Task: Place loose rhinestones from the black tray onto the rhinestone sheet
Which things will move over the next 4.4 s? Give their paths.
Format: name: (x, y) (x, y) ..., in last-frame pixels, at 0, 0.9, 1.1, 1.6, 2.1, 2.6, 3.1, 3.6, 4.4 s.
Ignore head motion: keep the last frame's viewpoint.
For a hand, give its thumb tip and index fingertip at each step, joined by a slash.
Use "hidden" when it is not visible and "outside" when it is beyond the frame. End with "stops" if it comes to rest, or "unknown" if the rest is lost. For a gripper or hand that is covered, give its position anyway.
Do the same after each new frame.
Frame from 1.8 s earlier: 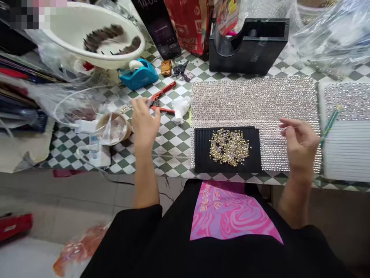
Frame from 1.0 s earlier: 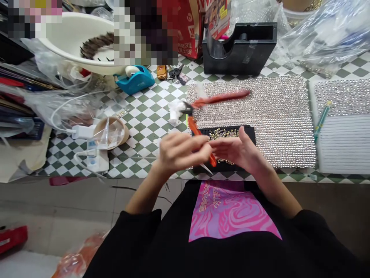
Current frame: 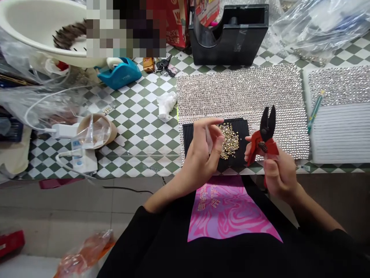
red-handled snips: (264, 141) (220, 144) (225, 141) (232, 143) (180, 133) (157, 125) (162, 133) (132, 111) (139, 123)
translucent glue cone: (208, 139) (196, 141) (204, 136) (210, 132) (160, 134) (134, 134) (137, 132) (129, 145) (192, 135)
left hand: (224, 139)/(227, 128) (177, 112)/(186, 106) (197, 123)/(204, 122) (208, 137)/(220, 147) (158, 137)/(174, 147) (129, 134)/(151, 142) (134, 133)/(155, 142) (125, 146)/(138, 146) (197, 135)/(195, 128)
right hand: (261, 160)/(244, 141) (230, 161)/(206, 153) (235, 161)/(213, 145) (230, 164)/(225, 134) (185, 149)/(186, 135) (162, 138)/(168, 128) (165, 143)/(172, 139) (137, 123)/(143, 110) (197, 130)/(182, 133)

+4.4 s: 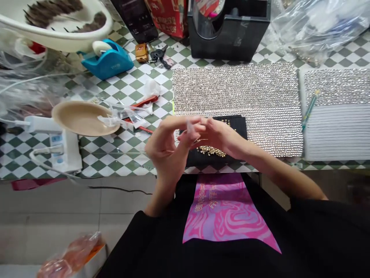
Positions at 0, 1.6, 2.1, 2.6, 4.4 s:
translucent glue cone: (191, 130) (299, 121) (295, 118) (290, 117) (281, 118)
brown paper cup: (87, 118) (68, 134) (83, 135) stops
bunch of clear plastic scraps: (125, 115) (125, 115) (125, 115) (125, 120) (82, 135)
left hand: (197, 130)/(196, 121) (75, 144)/(74, 140) (115, 137)/(110, 108) (121, 122)/(132, 107) (115, 139)/(100, 147)
right hand: (197, 124)/(179, 129) (298, 121)/(291, 112) (291, 122)/(287, 116) (282, 125)/(280, 124) (275, 123)/(272, 127)

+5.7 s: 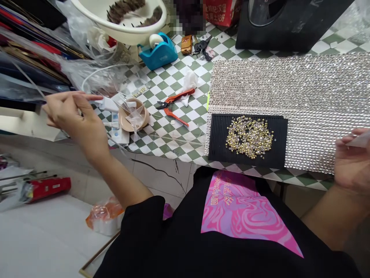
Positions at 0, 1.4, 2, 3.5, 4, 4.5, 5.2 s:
translucent glue cone: (360, 141) outside (364, 107) (365, 109) outside outside outside
left hand: (65, 89)/(97, 95) (193, 143)/(194, 137) stops
right hand: outside (354, 101)/(345, 99) (340, 104)/(334, 105) (344, 104)/(336, 107) (350, 104)/(341, 107) (355, 104)/(347, 107) (355, 104)/(347, 108)

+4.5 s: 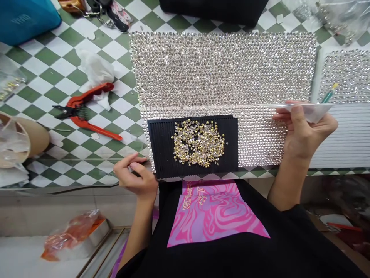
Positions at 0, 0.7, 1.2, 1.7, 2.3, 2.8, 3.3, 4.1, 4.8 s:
translucent glue cone: (309, 110) (309, 111) (311, 112) (315, 113) (316, 114) (320, 115) (322, 116) (330, 118) (335, 119)
right hand: (294, 104)/(288, 105) (294, 104)/(288, 106) (295, 105)/(288, 107) (299, 105)/(293, 107) (301, 105)/(294, 107) (304, 107)/(298, 109) (307, 108)/(301, 108) (316, 107)/(307, 110) (323, 108)/(315, 109)

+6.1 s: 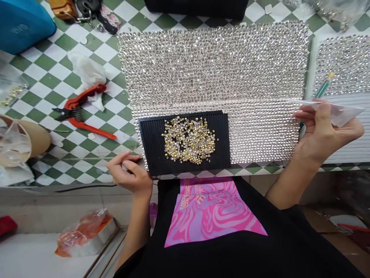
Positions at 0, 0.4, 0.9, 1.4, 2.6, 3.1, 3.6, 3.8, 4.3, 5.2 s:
translucent glue cone: (337, 112) (339, 112) (342, 114) (345, 114) (350, 117) (358, 114) (313, 94) (235, 80) (137, 92) (141, 92)
left hand: (124, 162)/(129, 154) (124, 162)/(129, 153) (124, 161)/(130, 154) (124, 161)/(128, 153) (124, 161)/(128, 153) (125, 161)/(127, 153) (125, 163)/(129, 155) (125, 164)/(131, 156) (127, 169)/(132, 159) (128, 171)/(131, 160)
right hand: (327, 100)/(318, 103) (328, 101)/(320, 104) (333, 102)/(328, 107) (336, 102)/(334, 108) (339, 108)/(337, 107) (349, 110)/(351, 106) (307, 82)/(293, 82) (224, 72)/(213, 76) (95, 91)/(135, 99) (109, 92)/(136, 99)

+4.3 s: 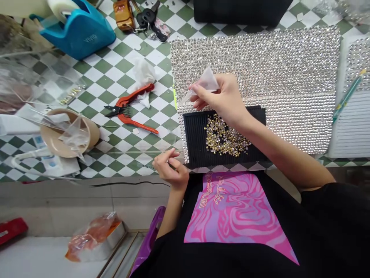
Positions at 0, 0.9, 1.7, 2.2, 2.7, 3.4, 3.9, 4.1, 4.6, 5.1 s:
translucent glue cone: (203, 84) (200, 86) (203, 84) (205, 84) (209, 84) (214, 83) (217, 84) (218, 83) (222, 83) (226, 83)
right hand: (183, 81)/(191, 93) (181, 84)/(189, 93) (183, 83)/(191, 93) (186, 81)/(194, 93) (189, 82)/(197, 93) (192, 81)/(201, 92) (197, 81)/(203, 92) (199, 81)/(206, 92) (203, 81)/(208, 92) (206, 80)/(210, 93)

